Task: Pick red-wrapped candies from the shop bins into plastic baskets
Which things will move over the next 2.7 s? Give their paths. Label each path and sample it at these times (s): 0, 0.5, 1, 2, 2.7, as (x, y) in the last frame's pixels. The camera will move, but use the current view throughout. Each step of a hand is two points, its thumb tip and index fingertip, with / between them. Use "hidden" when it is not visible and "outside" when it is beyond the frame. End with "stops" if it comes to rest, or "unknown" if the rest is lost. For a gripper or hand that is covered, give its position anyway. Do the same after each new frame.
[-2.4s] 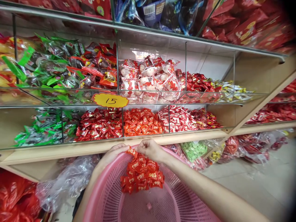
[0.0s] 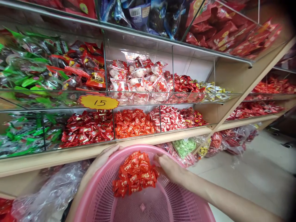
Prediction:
red-wrapped candy: hidden hidden (140, 125) (156, 170) (155, 169)
right hand: (157, 162)/(155, 162) (134, 134)/(139, 133) (135, 129)/(139, 128) (163, 167)/(159, 165) (157, 167)/(154, 166)

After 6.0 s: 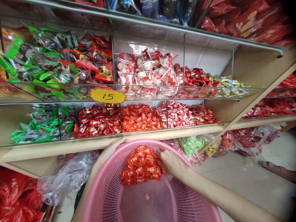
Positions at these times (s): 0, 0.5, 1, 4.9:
right hand: (161, 159)/(158, 158) (161, 151)/(162, 151) (151, 122)/(146, 121) (144, 127)/(147, 124)

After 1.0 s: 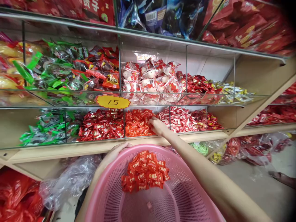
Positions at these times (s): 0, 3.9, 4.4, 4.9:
red-wrapped candy: hidden hidden (157, 127) (163, 162)
right hand: (153, 127)/(148, 125) (147, 132)/(150, 129) (156, 131)/(156, 128) (167, 163)/(166, 163)

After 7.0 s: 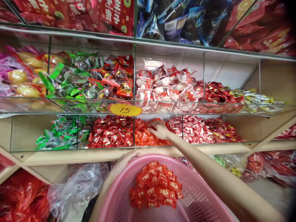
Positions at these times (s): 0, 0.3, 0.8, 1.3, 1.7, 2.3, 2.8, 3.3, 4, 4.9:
pink plastic basket: (158, 199) (158, 200) (158, 201) (161, 212) (162, 212) (162, 213) (162, 213) (162, 215) (163, 214) (162, 212)
red-wrapped candy: hidden hidden (150, 132) (148, 133) (170, 160) (182, 184) (180, 186) (180, 185) (177, 183) (179, 187)
right hand: (147, 128)/(147, 127) (150, 129)/(150, 136) (149, 135)/(150, 133) (147, 137)/(149, 132) (170, 165)/(169, 160) (185, 187)/(180, 183) (182, 189)/(178, 184) (182, 188)/(177, 184) (178, 185)/(174, 179) (156, 142)/(161, 137)

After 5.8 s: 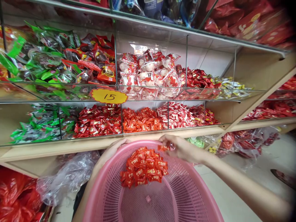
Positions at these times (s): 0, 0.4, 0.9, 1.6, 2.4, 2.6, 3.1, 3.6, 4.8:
red-wrapped candy: (163, 148) (163, 155) (159, 155) (156, 153) (156, 153) (156, 153) (156, 153) hidden hidden
red-wrapped candy: hidden hidden hidden hidden hidden (141, 125) (138, 124) (169, 160) (162, 159)
right hand: (167, 151)/(160, 142) (168, 157)/(161, 155) (163, 155)/(156, 153) (154, 138)/(151, 134) (140, 129)/(145, 128) (139, 130)/(144, 129) (137, 127)/(141, 124) (168, 163)/(167, 159) (162, 162)/(161, 158)

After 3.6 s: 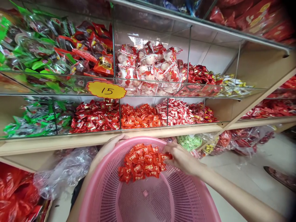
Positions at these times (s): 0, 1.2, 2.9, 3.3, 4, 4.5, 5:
red-wrapped candy: (166, 157) (160, 156) (158, 158) (158, 158) hidden hidden hidden
red-wrapped candy: hidden hidden hidden (134, 118) (156, 145) (152, 145) (150, 145)
right hand: (166, 159)/(164, 156) (160, 159)/(159, 155) (124, 123)/(132, 121) (131, 120)/(138, 123) (156, 149)/(158, 145) (152, 149)/(152, 144) (148, 148)/(150, 144)

